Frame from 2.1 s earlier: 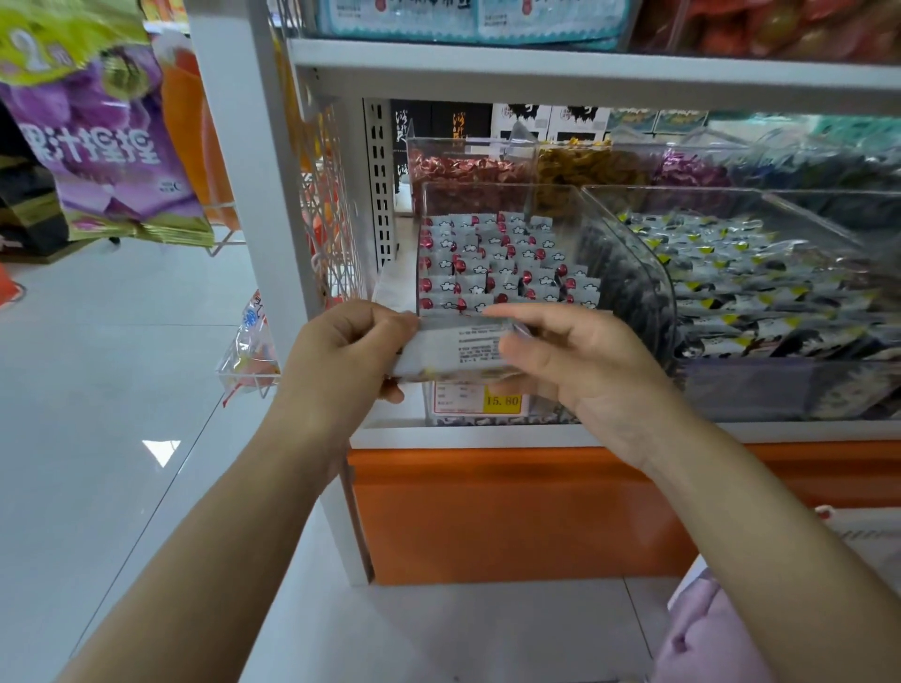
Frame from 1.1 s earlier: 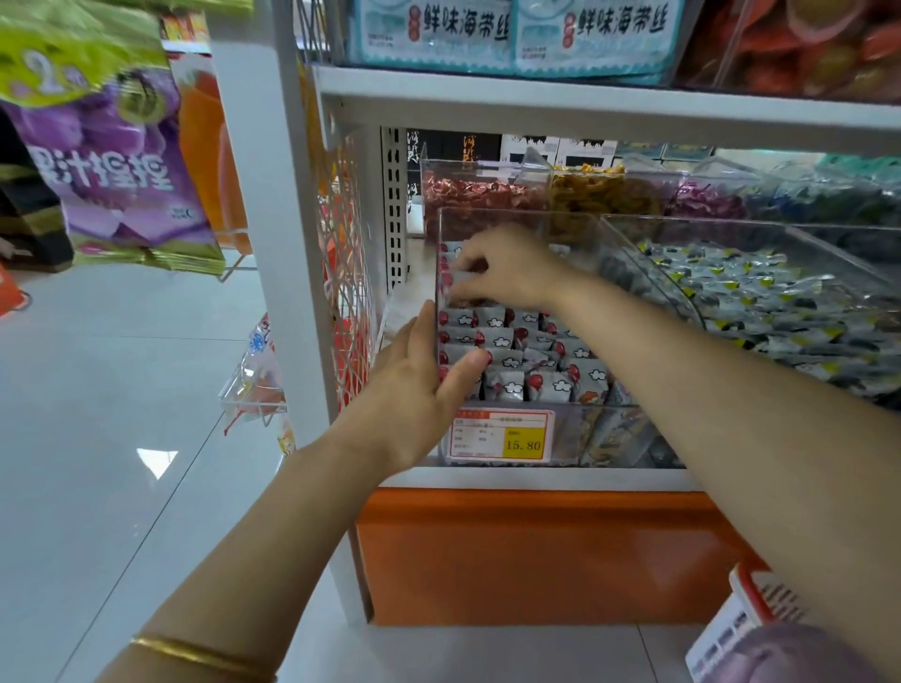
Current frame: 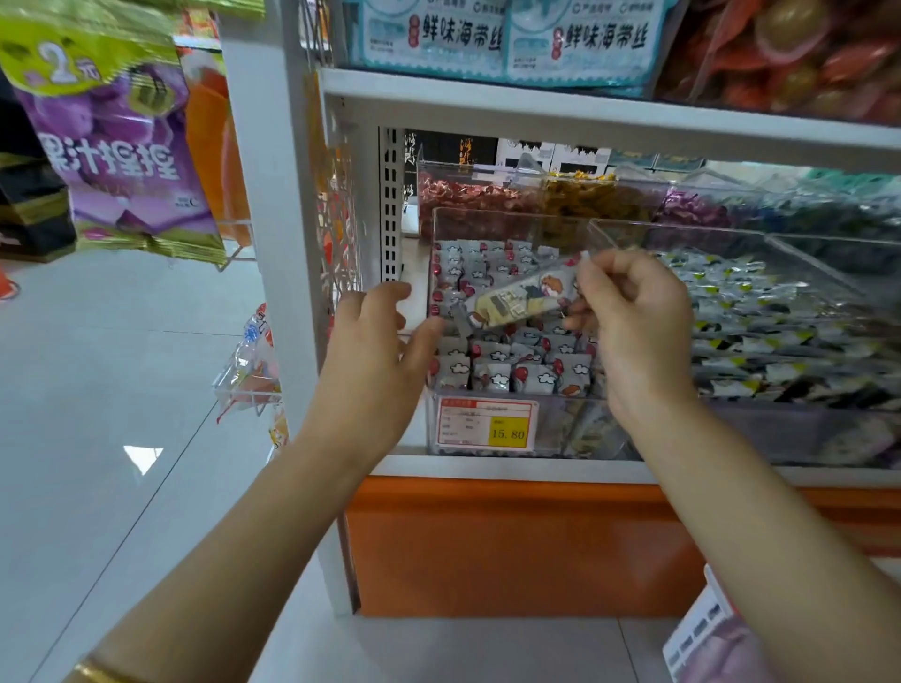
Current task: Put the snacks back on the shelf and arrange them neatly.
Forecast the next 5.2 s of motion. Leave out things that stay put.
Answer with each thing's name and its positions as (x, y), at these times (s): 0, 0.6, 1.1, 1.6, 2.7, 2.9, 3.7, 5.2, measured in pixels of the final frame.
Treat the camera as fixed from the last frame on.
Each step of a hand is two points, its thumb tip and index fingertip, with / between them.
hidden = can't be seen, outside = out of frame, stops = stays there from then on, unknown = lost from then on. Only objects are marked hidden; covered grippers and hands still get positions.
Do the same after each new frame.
silver and yellow cartoon snack packet: (518, 297) (492, 325) (531, 329) (503, 318) (513, 344) (512, 353) (522, 376) (521, 315)
left hand: (429, 306)/(409, 274) (403, 299)/(431, 343) (474, 354)/(479, 368) (429, 351)/(448, 351) (456, 340)/(472, 301) (448, 330)/(472, 331) (497, 352)/(504, 334) (450, 278)/(461, 314)
right hand: (584, 265)/(574, 269) (568, 350)/(558, 329) (599, 323)/(595, 321) (579, 323)/(578, 316) (564, 333)/(543, 312) (564, 334)/(545, 318) (551, 350)/(540, 354) (547, 321)/(547, 298)

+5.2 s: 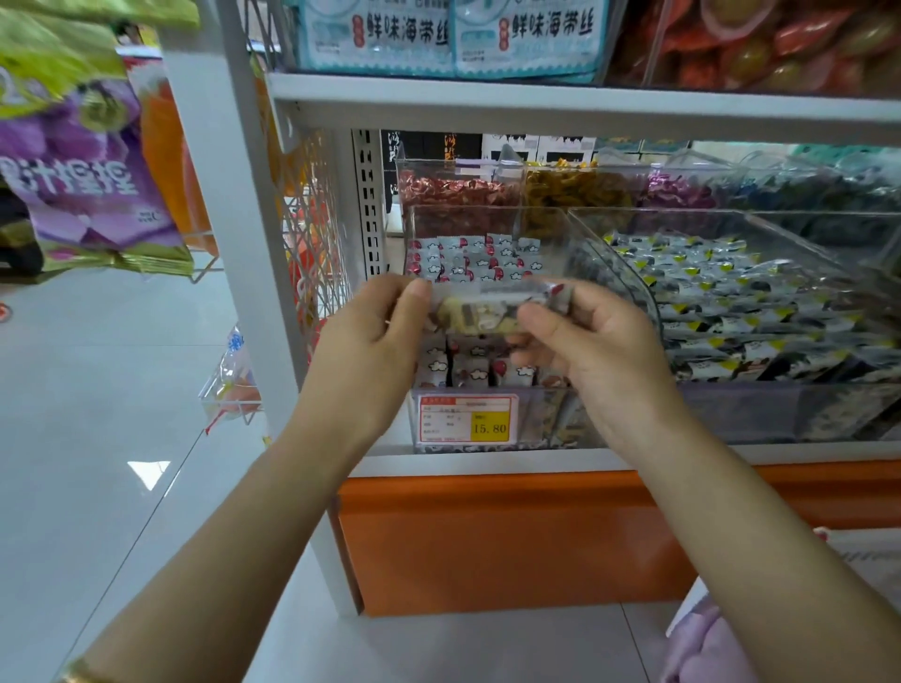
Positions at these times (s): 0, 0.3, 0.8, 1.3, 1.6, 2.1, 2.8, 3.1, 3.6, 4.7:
silver and yellow cartoon snack packet: (491, 308) (479, 231) hidden hidden hidden hidden hidden hidden hidden hidden
silver and yellow cartoon snack packet: hidden hidden hidden (433, 260) (479, 235) (484, 310) (491, 307) (486, 306) (492, 318) (489, 370)
left hand: (417, 276)/(432, 311) (429, 317)/(395, 265) (429, 304)/(410, 251) (428, 305)/(407, 250) (415, 302)/(390, 255) (403, 297)/(429, 313) (417, 318)/(426, 321) (409, 333)/(414, 317) (414, 330)/(437, 291) (448, 342)/(456, 361)
right hand: (519, 313)/(517, 291) (494, 224)/(508, 206) (427, 269)/(421, 279) (426, 230)/(422, 234) (525, 223)/(521, 227) (548, 309)/(540, 305) (565, 313)/(556, 312) (552, 320)/(548, 305) (557, 307)/(551, 308) (524, 324)/(514, 338)

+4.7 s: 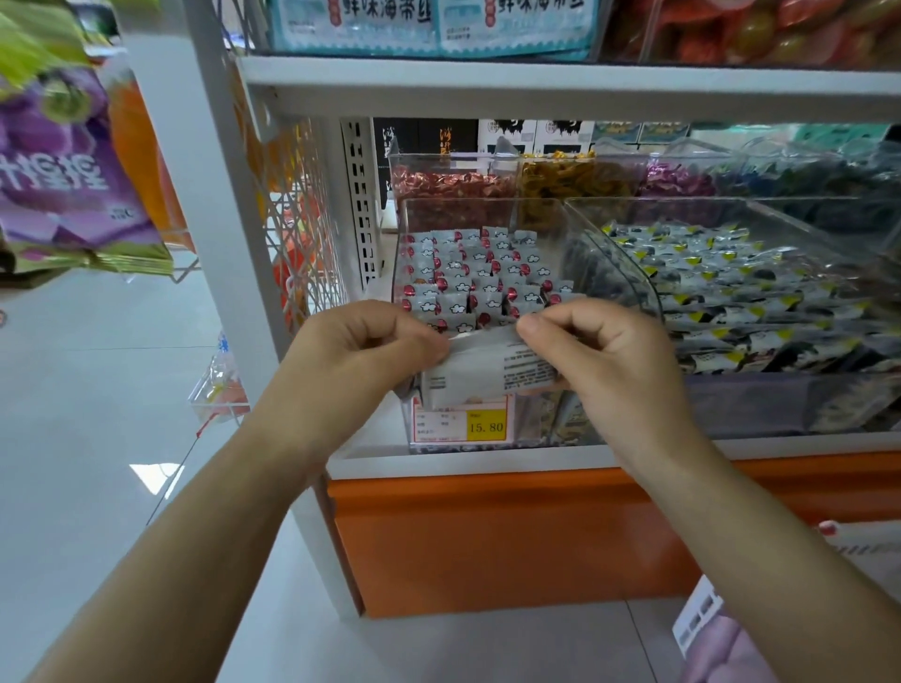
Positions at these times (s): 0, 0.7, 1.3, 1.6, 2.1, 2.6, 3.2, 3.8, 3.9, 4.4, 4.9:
silver and yellow cartoon snack packet: (483, 368) (488, 395) (494, 348) (514, 299) (546, 248) (543, 246) (423, 236) hidden hidden hidden hidden
silver and yellow cartoon snack packet: hidden hidden hidden hidden hidden hidden hidden hidden (426, 262) (481, 248) (463, 302)
left hand: (439, 339)/(447, 359) (437, 354)/(446, 374) (454, 342)/(460, 318) (450, 302)/(423, 252) (445, 255)/(440, 250) (458, 252)/(448, 244) (439, 280)/(408, 223) (427, 283)/(401, 246) (426, 281)/(400, 244) (404, 252)/(381, 218) (376, 271)/(409, 309)
right hand: (518, 318)/(508, 334) (535, 347)/(528, 383) (556, 300)/(521, 327) (539, 293)/(544, 270) (563, 233)/(584, 218) (557, 229)/(575, 216) (408, 251)/(407, 229) (417, 249)/(421, 244) (417, 237)/(418, 236) (528, 228)/(533, 231) (549, 302)/(532, 301)

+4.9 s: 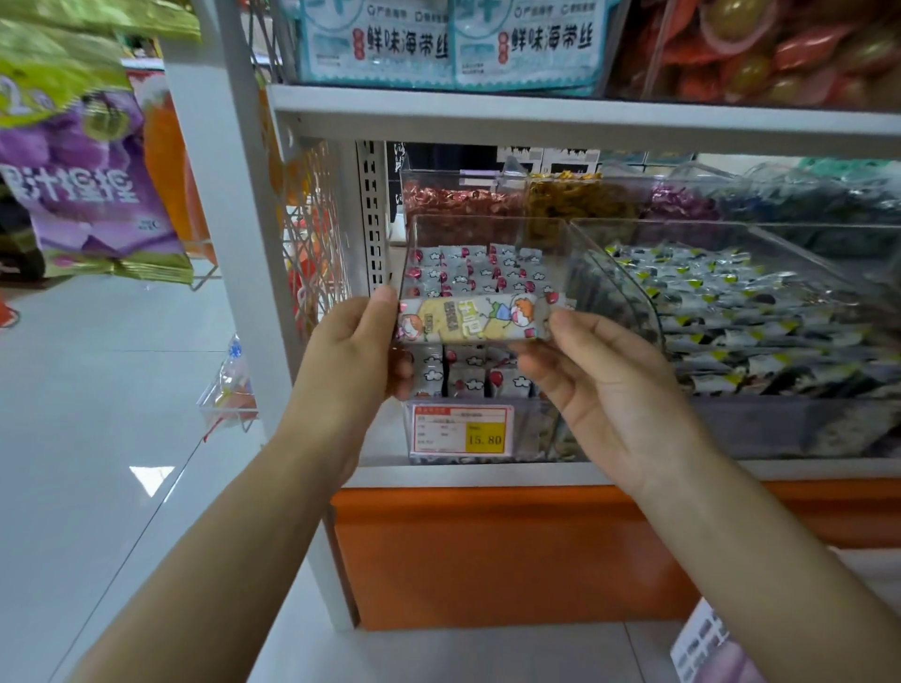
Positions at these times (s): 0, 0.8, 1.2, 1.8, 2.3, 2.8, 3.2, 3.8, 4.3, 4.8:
silver and yellow cartoon snack packet: (469, 318) (502, 317) (462, 320) (480, 333) (487, 365) (482, 365) (478, 376) (476, 332) (475, 226) hidden
left hand: (386, 287)/(416, 323) (428, 345)/(456, 320) (383, 307)/(411, 334) (423, 325)/(434, 296) (441, 338)/(456, 333) (436, 327)/(442, 339) (445, 347)/(450, 326) (445, 297)/(427, 313) (452, 311)/(410, 252) (458, 320)/(418, 253)
right hand: (552, 322)/(536, 319) (570, 317)/(561, 308) (546, 333)/(538, 319) (533, 329)/(524, 299) (534, 332)/(533, 360) (521, 340)/(516, 359) (535, 363)/(515, 373) (514, 336)/(515, 291) (489, 193)/(495, 189) (424, 255)/(424, 262)

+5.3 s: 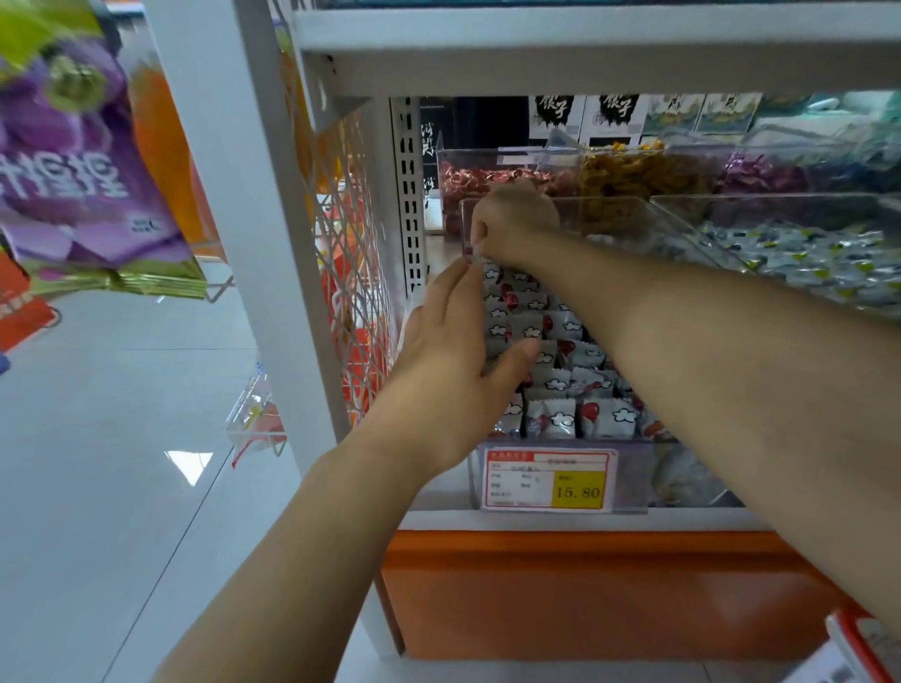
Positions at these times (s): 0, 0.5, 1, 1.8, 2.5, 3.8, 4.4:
silver and yellow cartoon snack packet: hidden (547, 218) (589, 345) (605, 361) (618, 415) (605, 472) (586, 365)
left hand: (532, 335)/(483, 246) (480, 293)/(434, 237) (460, 318)/(495, 381) (492, 378)/(544, 334) (594, 414)/(585, 364) (552, 417)/(558, 437) (566, 360)/(534, 381)
right hand: (479, 231)/(481, 222) (619, 183)/(613, 191) (674, 371)/(667, 347) (694, 349)/(686, 333) (665, 355)/(665, 382) (689, 424)/(635, 455) (711, 350)/(622, 335)

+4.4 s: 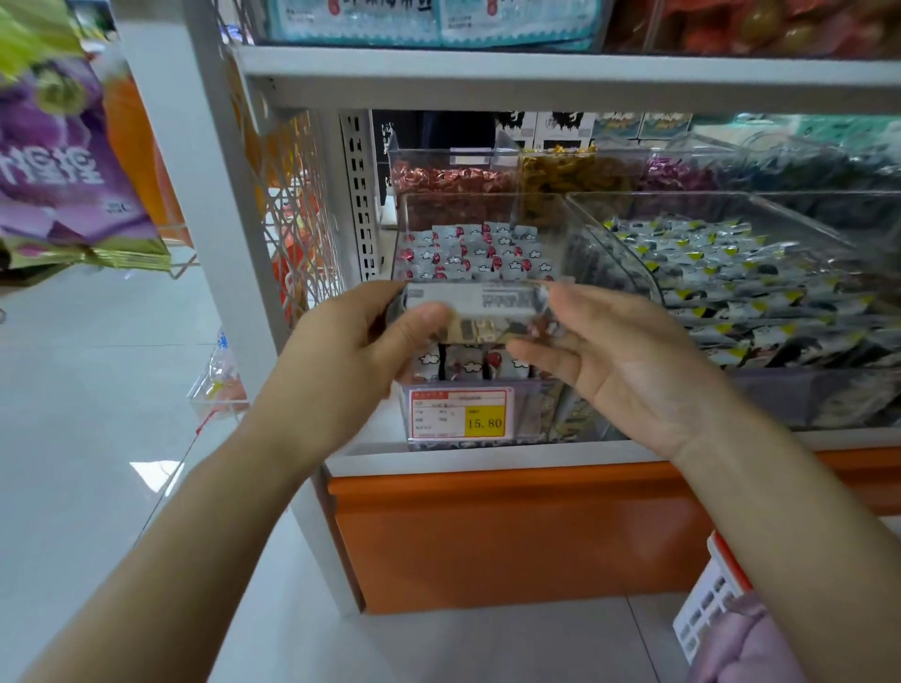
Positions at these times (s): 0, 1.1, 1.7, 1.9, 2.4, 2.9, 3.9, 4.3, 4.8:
silver and yellow cartoon snack packet: (472, 313) (502, 181) (431, 215) (412, 217) (416, 226) hidden hidden hidden hidden
silver and yellow cartoon snack packet: hidden hidden hidden hidden hidden hidden (530, 281) (513, 315) (494, 314)
left hand: (445, 302)/(435, 327) (497, 234)/(437, 221) (456, 262)/(426, 213) (432, 266)/(405, 212) (436, 278)/(408, 240) (438, 266)/(407, 226) (474, 307)/(455, 267) (456, 325)/(469, 307) (413, 300)/(444, 297)
right hand: (553, 296)/(508, 295) (510, 152)/(520, 154) (416, 207)/(423, 193) (411, 211)/(424, 226) (411, 217)/(423, 226) (465, 208)/(453, 210) (599, 242)/(592, 252) (595, 286)/(576, 266) (587, 304)/(558, 308)

